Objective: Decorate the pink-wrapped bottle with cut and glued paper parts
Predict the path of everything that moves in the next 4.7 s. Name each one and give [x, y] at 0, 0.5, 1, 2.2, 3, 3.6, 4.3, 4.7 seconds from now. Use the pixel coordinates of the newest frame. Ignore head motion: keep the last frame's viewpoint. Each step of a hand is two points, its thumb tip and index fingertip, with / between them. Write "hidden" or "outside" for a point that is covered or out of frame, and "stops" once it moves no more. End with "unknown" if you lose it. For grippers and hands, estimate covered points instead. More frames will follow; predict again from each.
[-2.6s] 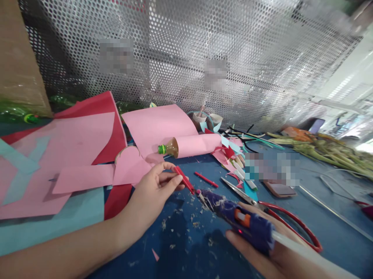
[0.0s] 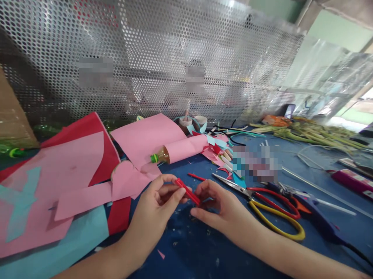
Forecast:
rolled red paper stick: [188, 191] [188, 193] [187, 195] [190, 193] [193, 199] [200, 212] [197, 209] [196, 210]
left hand: [185, 187]/[178, 183] [189, 192]/[184, 190] [189, 194]/[186, 194] [188, 182]/[185, 186] [194, 194]/[193, 195] [197, 200]/[197, 203] [190, 190]/[195, 200] [193, 199]/[194, 202]
right hand: [191, 209]/[196, 199] [196, 205]/[199, 207] [196, 204]/[198, 210] [195, 196]/[197, 203] [194, 205]/[193, 220] [196, 204]/[190, 224] [192, 204]/[187, 216] [194, 201]/[186, 220]

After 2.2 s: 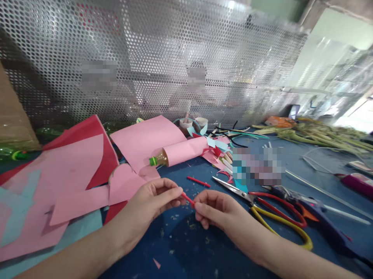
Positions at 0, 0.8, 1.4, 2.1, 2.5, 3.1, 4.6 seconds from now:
rolled red paper stick: [188, 199] [191, 206] [197, 220] [195, 217] [194, 217] [190, 213] hidden
left hand: [186, 188]/[183, 191] [192, 200]/[191, 201] [195, 207]/[195, 210] [188, 196]/[194, 206] [191, 206]/[193, 209] [188, 195]/[187, 197] [169, 170]/[166, 148]
right hand: [193, 203]/[195, 210] [191, 214]/[190, 229] [192, 211]/[188, 233] [189, 211]/[184, 223] [191, 208]/[184, 228] [188, 224]/[181, 225] [219, 163]/[214, 166]

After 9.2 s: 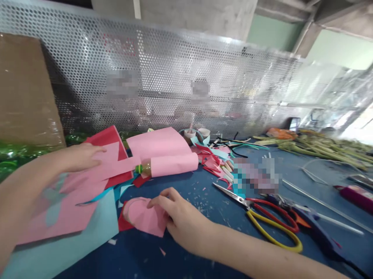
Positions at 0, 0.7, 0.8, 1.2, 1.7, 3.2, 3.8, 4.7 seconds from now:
rolled red paper stick: hidden hidden [209, 173] [198, 168] [190, 172] [197, 185] [202, 167] hidden
pink-wrapped bottle: [170, 165] [171, 164] [172, 162] [179, 172] [183, 167] [185, 176] stops
pink arch-shaped cutout: [150, 216] [185, 194] [185, 194] [185, 194] [185, 194] hidden [189, 190] [200, 160]
pink arch-shaped cutout: [131, 212] [154, 208] stops
right hand: [175, 219]/[149, 207] [211, 169]/[213, 167] [212, 168]/[214, 168] [205, 169]/[201, 170] [197, 173]/[194, 173] [207, 186]/[204, 188] [206, 171]/[206, 173] [208, 166]/[209, 172]

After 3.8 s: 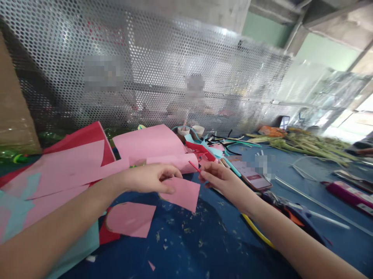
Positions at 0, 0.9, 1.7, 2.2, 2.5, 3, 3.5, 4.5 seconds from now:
pink arch-shaped cutout: [182, 193] [194, 160] [192, 158] [189, 154] [190, 156] [192, 157] [192, 154] [190, 160]
left hand: [172, 192]/[180, 187] [195, 173]/[193, 165] [193, 166]/[192, 169] [194, 166]/[190, 170] [194, 169]/[189, 171] [191, 165]/[188, 168] [190, 171]/[188, 172] [193, 175]/[191, 175]
right hand: [200, 173]/[200, 174] [202, 168]/[203, 173] [198, 182]/[204, 176] [202, 175]/[203, 169] [203, 171]/[203, 166] [205, 167]/[209, 163] [206, 168]/[208, 163] [200, 175]/[203, 180]

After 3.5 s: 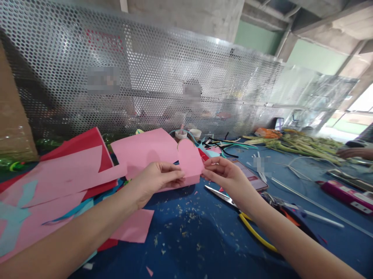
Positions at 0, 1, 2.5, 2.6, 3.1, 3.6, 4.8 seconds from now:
pink arch-shaped cutout: [189, 158] [187, 164] [188, 156] [189, 155] [190, 157] [195, 159] [197, 166]
red and yellow handled scissors: [237, 207] [237, 207] [260, 206] [251, 206] [241, 212] [247, 214] [246, 220]
left hand: [188, 174]/[185, 175] [190, 179]/[189, 178] [199, 175]/[194, 175] [202, 177]/[193, 175] [205, 177]/[198, 178] [211, 183]/[201, 186] [210, 188]/[205, 190]
right hand: [203, 171]/[205, 167] [197, 178]/[200, 183] [261, 257]/[240, 205] [252, 262]/[232, 200] [237, 271]/[227, 205] outside/[225, 202] [251, 275]/[217, 217]

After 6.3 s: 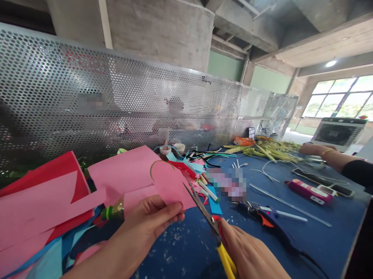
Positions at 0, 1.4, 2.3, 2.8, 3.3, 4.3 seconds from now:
pink arch-shaped cutout: [172, 185] [173, 187] [174, 186] [180, 190] [188, 184] [187, 185]
red and yellow handled scissors: [216, 232] [217, 236] [222, 218] [229, 227] [225, 230] [225, 230]
left hand: [185, 204]/[181, 207] [186, 207]/[182, 209] [184, 204]/[180, 206] [187, 208]/[185, 210] [187, 209]/[188, 196] [182, 203]/[178, 194]
right hand: [217, 259]/[210, 225] [205, 269]/[201, 233] [217, 250]/[216, 237] [229, 218]/[229, 215] [194, 200]/[200, 206] [197, 204]/[196, 204]

